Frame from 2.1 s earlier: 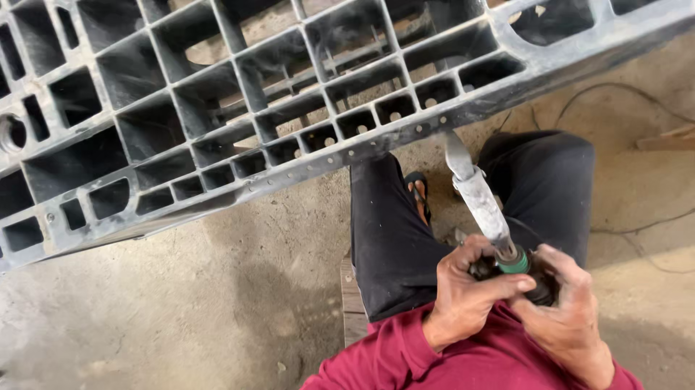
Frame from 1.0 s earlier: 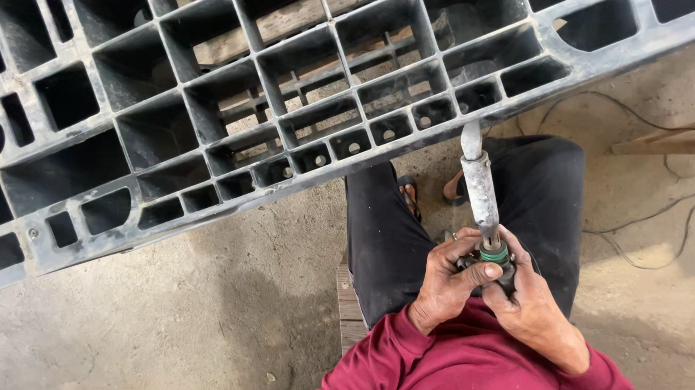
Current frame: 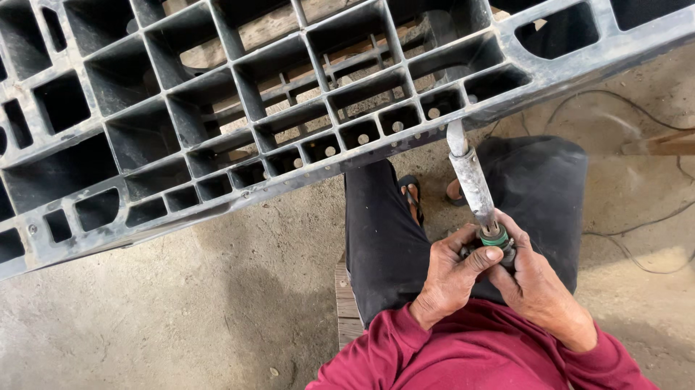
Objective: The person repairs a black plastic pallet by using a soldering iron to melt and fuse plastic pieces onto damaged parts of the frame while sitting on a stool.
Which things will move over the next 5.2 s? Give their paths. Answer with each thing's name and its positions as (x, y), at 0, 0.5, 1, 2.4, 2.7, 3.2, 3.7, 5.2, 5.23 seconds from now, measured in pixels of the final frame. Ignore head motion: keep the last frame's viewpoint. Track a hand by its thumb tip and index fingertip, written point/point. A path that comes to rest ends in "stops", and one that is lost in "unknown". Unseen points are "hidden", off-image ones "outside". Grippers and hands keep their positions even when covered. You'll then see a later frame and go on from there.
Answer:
soldering iron with green and black handle: (483, 211) (481, 216) (478, 216) (479, 228) (483, 229) (480, 230) (479, 228) (475, 219) (475, 219)
left hand: (497, 250)/(501, 235) (497, 260)/(495, 247) (493, 257)/(493, 244) (496, 270)/(494, 257) (499, 271)/(498, 257) (497, 269)/(495, 255) (497, 265)/(494, 252) (494, 255)/(487, 243) (495, 255)/(487, 243)
right hand: (489, 264)/(501, 209) (491, 271)/(499, 222) (488, 271)/(498, 222) (493, 276)/(504, 238) (497, 279)/(507, 243) (489, 277)/(503, 239) (492, 278)/(515, 236) (488, 263)/(493, 225) (488, 263)/(493, 227)

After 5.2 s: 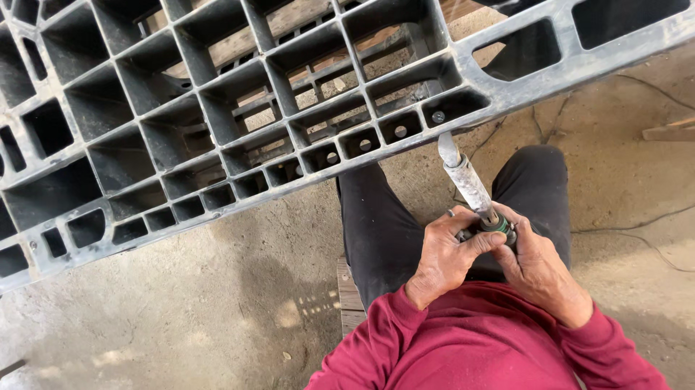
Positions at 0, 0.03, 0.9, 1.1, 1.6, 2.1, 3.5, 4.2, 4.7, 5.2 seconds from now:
soldering iron with green and black handle: (480, 202) (480, 201) (480, 189) (515, 210) (474, 199) (471, 196) (473, 203) (478, 208) (479, 215) (482, 228)
crumpled dirty rag: hidden hidden hidden hidden hidden hidden hidden (337, 99) (346, 100) (346, 113)
left hand: (502, 238)/(494, 226) (502, 239)/(494, 226) (333, 115)/(328, 91) (314, 109)/(302, 80) (287, 96)/(243, 81) (328, 105)/(326, 104) (347, 118)/(335, 115) (343, 129)/(325, 122) (347, 130)/(320, 112) (333, 138)/(318, 114)
right hand: (497, 245)/(500, 206) (497, 246)/(500, 208) (502, 237)/(504, 223) (524, 272)/(506, 236) (481, 264)/(463, 241) (469, 258)/(455, 239) (473, 269)/(456, 248) (479, 275)/(462, 252) (470, 274)/(462, 251) (490, 296)/(468, 272)

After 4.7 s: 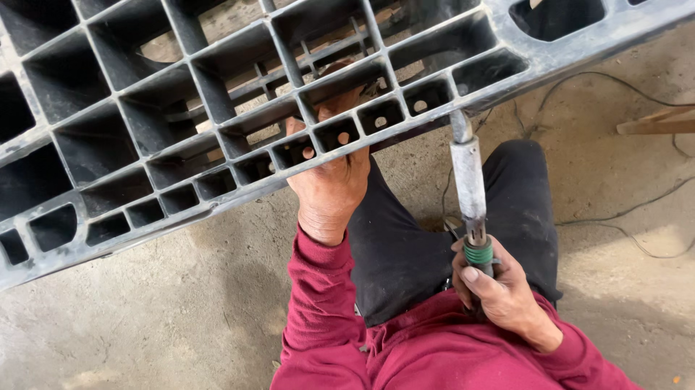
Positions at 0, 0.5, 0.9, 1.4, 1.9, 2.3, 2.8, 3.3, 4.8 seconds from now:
soldering iron with green and black handle: (474, 213) (478, 225) (472, 218) (477, 219) (476, 240) (482, 243) (471, 238) (480, 235) (507, 224)
crumpled dirty rag: (356, 95) (358, 107) (344, 105) (356, 108) (331, 119) (327, 105) (336, 107) (351, 101) (438, 154)
left hand: (354, 126)/(331, 105) (341, 132)/(333, 105) (338, 113)/(314, 86) (351, 124)/(343, 91) (352, 133)/(347, 103) (347, 121)/(340, 92) (354, 121)/(349, 100) (362, 130)/(362, 99) (451, 153)/(441, 138)
right hand: (467, 270)/(458, 249) (489, 289)/(465, 269) (477, 279)/(458, 259) (475, 279)/(464, 255) (489, 290)/(462, 277) (482, 292)/(469, 274) (476, 286)/(459, 272) (475, 282)/(466, 264) (505, 276)/(495, 248)

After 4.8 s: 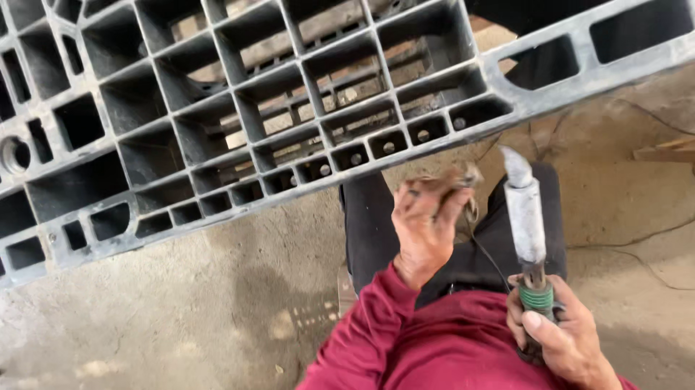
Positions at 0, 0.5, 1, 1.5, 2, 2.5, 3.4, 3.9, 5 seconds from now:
soldering iron with green and black handle: (530, 253) (511, 242) (505, 243) (499, 233) (502, 234) (501, 244) (503, 236) (504, 235) (561, 234)
crumpled dirty rag: (456, 190) (426, 175) (431, 175) (431, 173) (430, 174) (428, 172) (429, 172) (389, 175) (403, 178)
left hand: (470, 188)/(460, 174) (415, 164)/(423, 159) (424, 167)/(426, 155) (423, 168)/(421, 153) (421, 166)/(417, 153) (422, 168)/(420, 153) (422, 165)/(418, 149) (406, 170)/(398, 161) (397, 176)/(386, 160)
right hand: (529, 310)/(517, 277) (518, 303)/(508, 274) (524, 312)/(498, 287) (503, 297)/(494, 269) (504, 297)/(504, 267) (522, 310)/(492, 284) (522, 301)/(496, 276) (532, 300)/(500, 277) (558, 298)/(531, 260)

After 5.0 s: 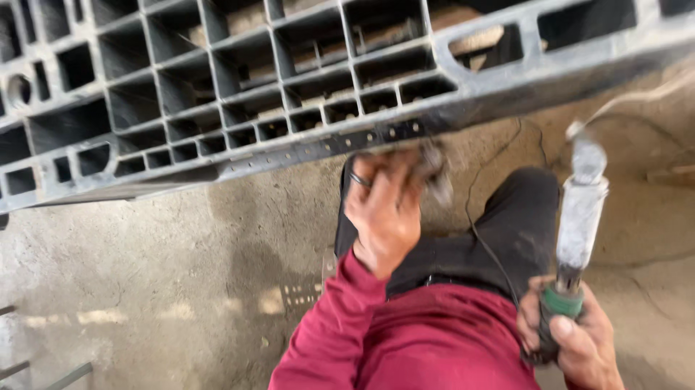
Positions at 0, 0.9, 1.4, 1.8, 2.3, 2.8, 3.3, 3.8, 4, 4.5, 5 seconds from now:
soldering iron with green and black handle: (572, 258) (505, 218) (504, 202) (500, 207) (507, 210) (510, 221) (492, 224) (494, 222) (497, 221) (489, 231) (483, 252)
crumpled dirty rag: (430, 168) (407, 162) (389, 160) (389, 163) (392, 164) (395, 166) (399, 167) (395, 167) (395, 167) (392, 164) (383, 163)
left hand: (424, 166)/(418, 148) (390, 164)/(395, 153) (368, 152)/(377, 164) (366, 157)/(375, 170) (371, 161)/(375, 184) (372, 162)/(378, 184) (379, 163)/(389, 172) (375, 163)/(384, 174) (373, 162)/(381, 177) (378, 158)/(387, 161) (375, 158)/(378, 156)
right hand: (559, 317)/(539, 279) (528, 267)/(514, 241) (532, 245)/(523, 214) (530, 245)/(519, 214) (536, 252)/(529, 220) (529, 264)/(523, 234) (511, 260)/(506, 231) (513, 261)/(514, 229) (514, 262)/(520, 225) (503, 275)/(514, 239) (506, 298)/(496, 276)

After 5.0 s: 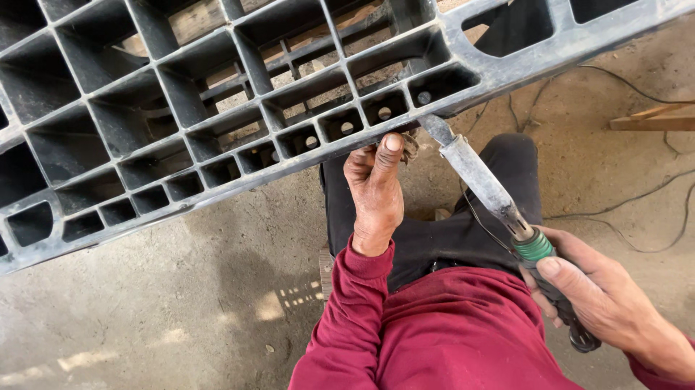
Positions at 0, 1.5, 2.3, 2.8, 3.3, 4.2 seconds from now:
soldering iron with green and black handle: (510, 217) (484, 230) (492, 228) (504, 233) (485, 210) (526, 189)
crumpled dirty rag: (404, 146) (394, 153) (353, 161) (365, 167) (384, 170) (406, 175)
left hand: (395, 142)/(396, 139) (383, 150)/(379, 145) (358, 159)/(321, 140) (366, 183)/(339, 156) (400, 192)/(365, 155) (416, 188)/(395, 159)
right hand: (546, 262)/(526, 238) (511, 280)/(496, 252) (512, 279)/(511, 241) (530, 290)/(521, 258) (515, 260)/(508, 226) (560, 230)/(555, 197)

